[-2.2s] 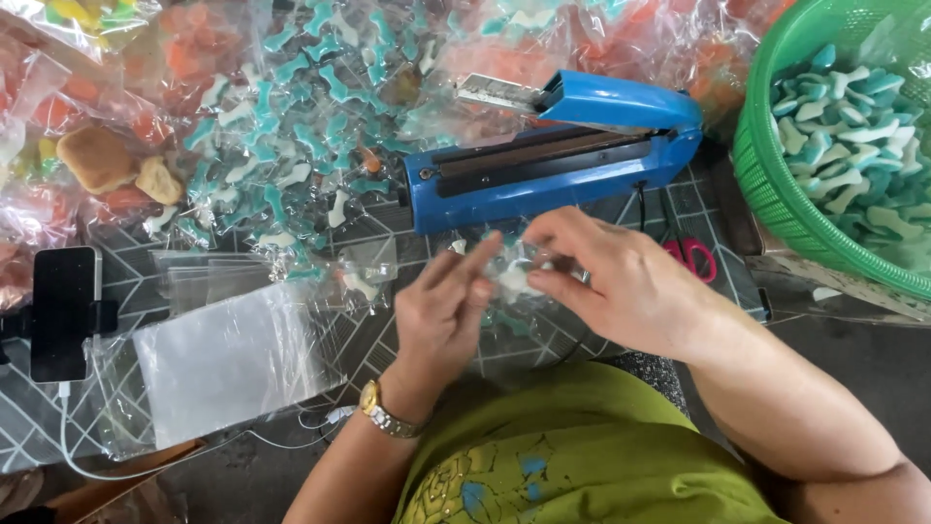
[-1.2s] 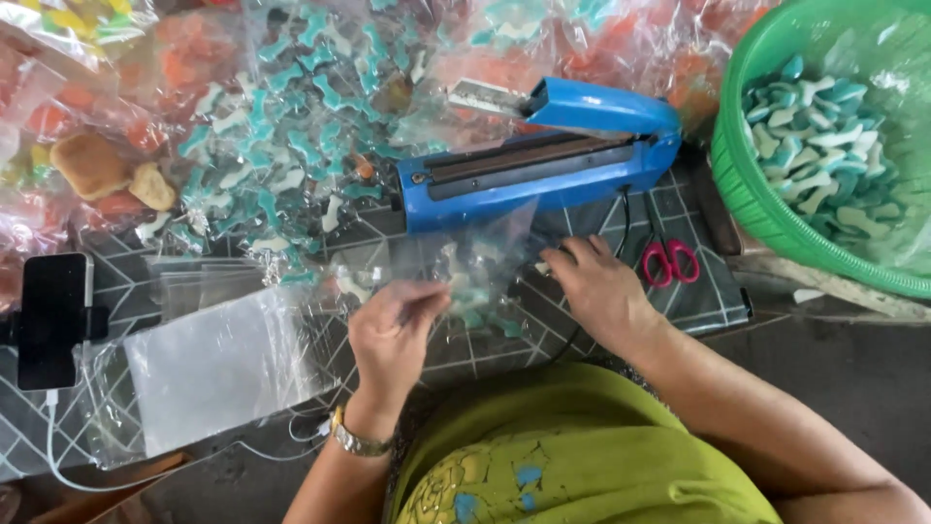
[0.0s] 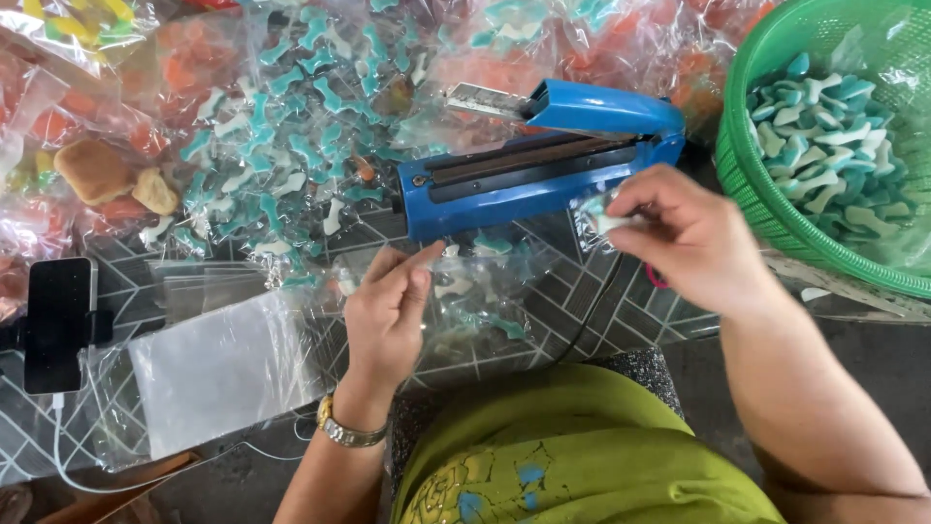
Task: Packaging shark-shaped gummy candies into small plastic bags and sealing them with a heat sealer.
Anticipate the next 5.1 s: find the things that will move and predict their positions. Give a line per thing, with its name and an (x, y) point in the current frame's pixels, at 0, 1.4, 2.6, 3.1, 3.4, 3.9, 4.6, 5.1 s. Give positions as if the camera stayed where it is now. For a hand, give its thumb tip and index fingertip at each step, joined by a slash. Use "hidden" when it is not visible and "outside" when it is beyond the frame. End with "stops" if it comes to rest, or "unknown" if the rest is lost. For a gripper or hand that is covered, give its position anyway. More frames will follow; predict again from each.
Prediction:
small clear plastic bag: (480, 288) (491, 292) (427, 268) (489, 294) (490, 300) (481, 297) stops
wrapped shark gummy: (602, 213) (512, 282) hidden hidden hidden hidden hidden hidden
wrapped shark gummy: hidden hidden (502, 235) (522, 246) (498, 278) (495, 280) (524, 227) (527, 246)
left hand: (421, 272)/(439, 245) (448, 290)/(454, 245) (446, 310)/(434, 285) (471, 326)/(481, 301) (466, 324)/(479, 300) (453, 322)/(467, 285) (475, 326)/(480, 306) (474, 329)/(475, 290)
right hand: (609, 238)/(608, 218) (533, 278)/(530, 250) (517, 239)/(498, 226) (556, 244)/(537, 209) (526, 292)/(499, 255) (538, 269)/(504, 244) (568, 230)/(545, 210) (574, 241)/(545, 216)

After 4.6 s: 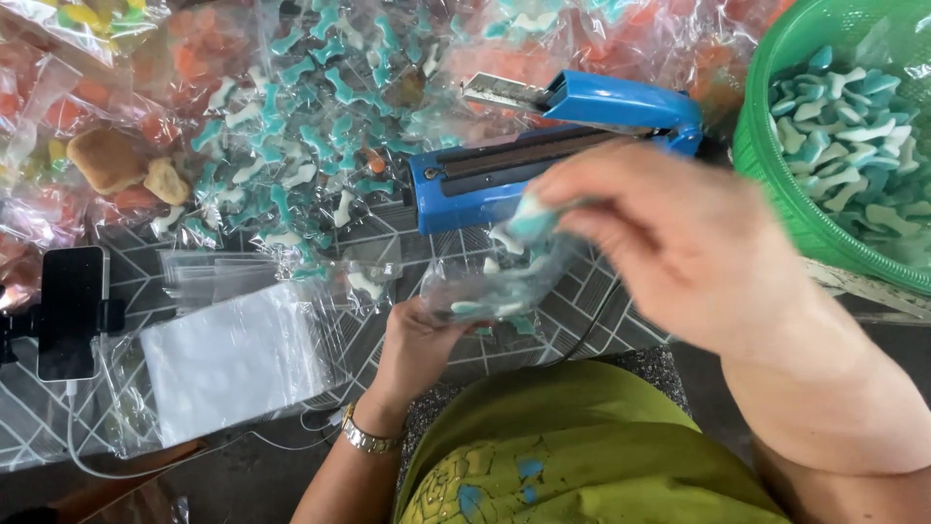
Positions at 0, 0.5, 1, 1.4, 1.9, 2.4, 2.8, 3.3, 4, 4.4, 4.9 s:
small clear plastic bag: (487, 288) (487, 287) (496, 302) (514, 293) (498, 283) (488, 293) (488, 295) (488, 304) (480, 294) (444, 276) (390, 279)
wrapped shark gummy: (531, 220) (534, 239) (474, 228) (507, 194) (497, 237) (519, 239) (506, 259) (504, 259) (466, 280) hidden hidden
left hand: (480, 321)/(485, 301) (479, 323)/(480, 284) (520, 362)/(534, 325) (474, 288)/(495, 259) (459, 298)/(460, 231) (437, 300)/(446, 230) (450, 291)/(462, 247) (449, 284)/(456, 261) (445, 279)/(443, 245) (481, 336)/(456, 263) (439, 316)/(401, 251)
right hand: (576, 224)/(553, 203) (582, 235)/(553, 209) (525, 240)/(505, 209) (558, 192)/(534, 185) (528, 216)/(508, 239) (559, 194)/(529, 225) (537, 228)/(506, 241) (533, 248)/(516, 249) (483, 289)/(461, 275) (440, 364)/(462, 344) (552, 277)/(508, 246)

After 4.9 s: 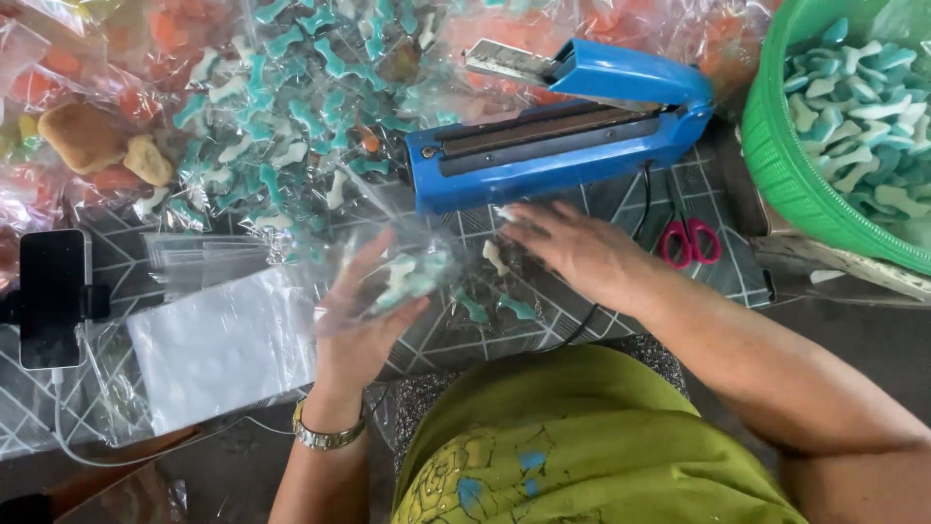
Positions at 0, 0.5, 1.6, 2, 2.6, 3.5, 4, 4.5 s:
small clear plastic bag: (390, 262) (482, 269) (375, 264) (389, 255) (483, 262) (553, 272) (545, 268) (562, 254)
wrapped shark gummy: (508, 214) (617, 209) hidden hidden hidden hidden hidden hidden
pair of wrapped shark gummies: (495, 307) hidden (480, 306) (521, 265) (601, 198) (572, 264) hidden hidden
left hand: (440, 300)/(401, 233) (441, 297)/(442, 231) (394, 289)/(357, 227) (419, 292)/(375, 231) (426, 306)/(436, 233) (528, 309)/(516, 236) (544, 314)/(524, 237) (523, 264)/(538, 249)
right hand: (555, 261)/(511, 229) (646, 213)/(613, 196) (484, 336)/(472, 287) (537, 264)/(521, 262) (595, 227)/(606, 208) (577, 231)/(541, 219) (601, 290)/(575, 226) (604, 215)/(582, 221)

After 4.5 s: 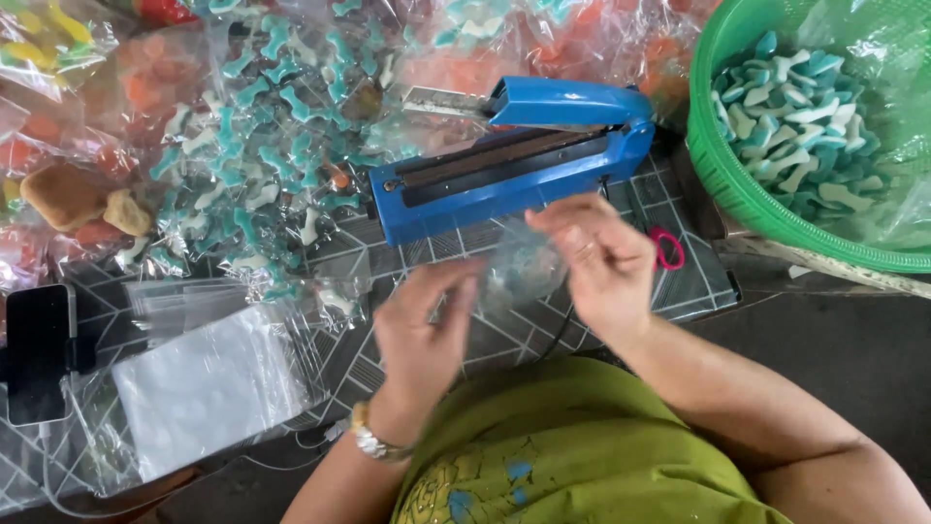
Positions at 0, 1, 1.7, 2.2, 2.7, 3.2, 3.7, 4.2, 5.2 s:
small clear plastic bag: (519, 269) (513, 294) (473, 229) (519, 240) (482, 286) (485, 272) (496, 273) (491, 254) (529, 262)
left hand: (486, 281)/(497, 267) (479, 288)/(486, 244) (470, 277)/(448, 234) (515, 323)/(463, 232) (500, 302)/(471, 252) (491, 294)/(473, 259) (472, 271)/(466, 270) (456, 272)/(423, 264) (483, 289)/(481, 281)
right hand: (553, 230)/(534, 237) (510, 257)/(521, 254) (490, 306)/(514, 246) (521, 320)/(529, 214) (491, 285)/(492, 270) (517, 251)/(522, 243) (530, 245)/(531, 244) (560, 221)/(561, 206) (509, 259)/(515, 252)

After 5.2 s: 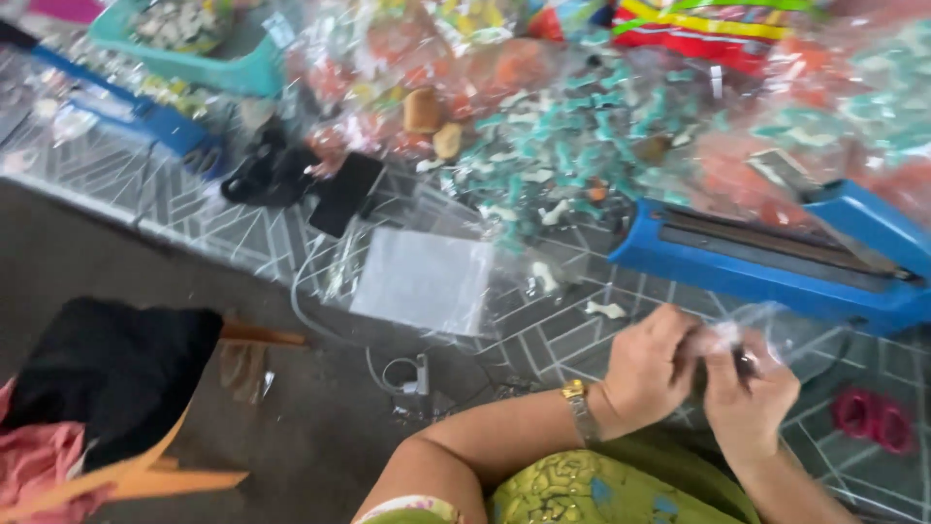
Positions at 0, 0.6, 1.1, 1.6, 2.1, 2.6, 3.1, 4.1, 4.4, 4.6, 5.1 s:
small clear plastic bag: (742, 349) (746, 359) (763, 369) (756, 346) (733, 332) (723, 318) (752, 322) (749, 315) (746, 317) stops
left hand: (692, 342)/(697, 334) (650, 332)/(656, 295) unknown
right hand: (715, 338)/(719, 337) (777, 349)/(760, 389) (787, 357)/(768, 375) (771, 348)/(765, 361) (795, 312)/(780, 328) (873, 284)/(831, 274) (724, 278)/(713, 231) (715, 276)/(703, 229) stops

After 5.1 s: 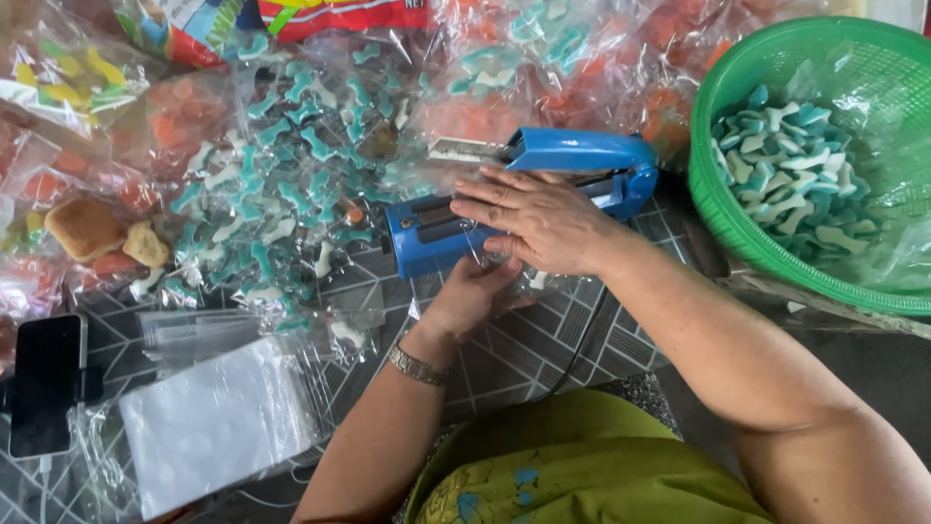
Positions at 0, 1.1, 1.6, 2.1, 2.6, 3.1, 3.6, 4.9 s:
small clear plastic bag: (531, 269) (537, 251) stops
left hand: (525, 260)/(532, 263) (523, 262)/(535, 268) (523, 263)/(532, 281) (523, 263)/(540, 269) (526, 265)/(537, 273) (542, 261)/(536, 256) (545, 262)/(537, 256) (545, 269)/(540, 261)
right hand: (484, 250)/(451, 209) (554, 128)/(529, 121) (470, 101)/(465, 121) (458, 125)/(458, 125) (452, 140)/(459, 141) (461, 159)/(479, 185) (462, 154)/(470, 172) (457, 147)/(467, 165)

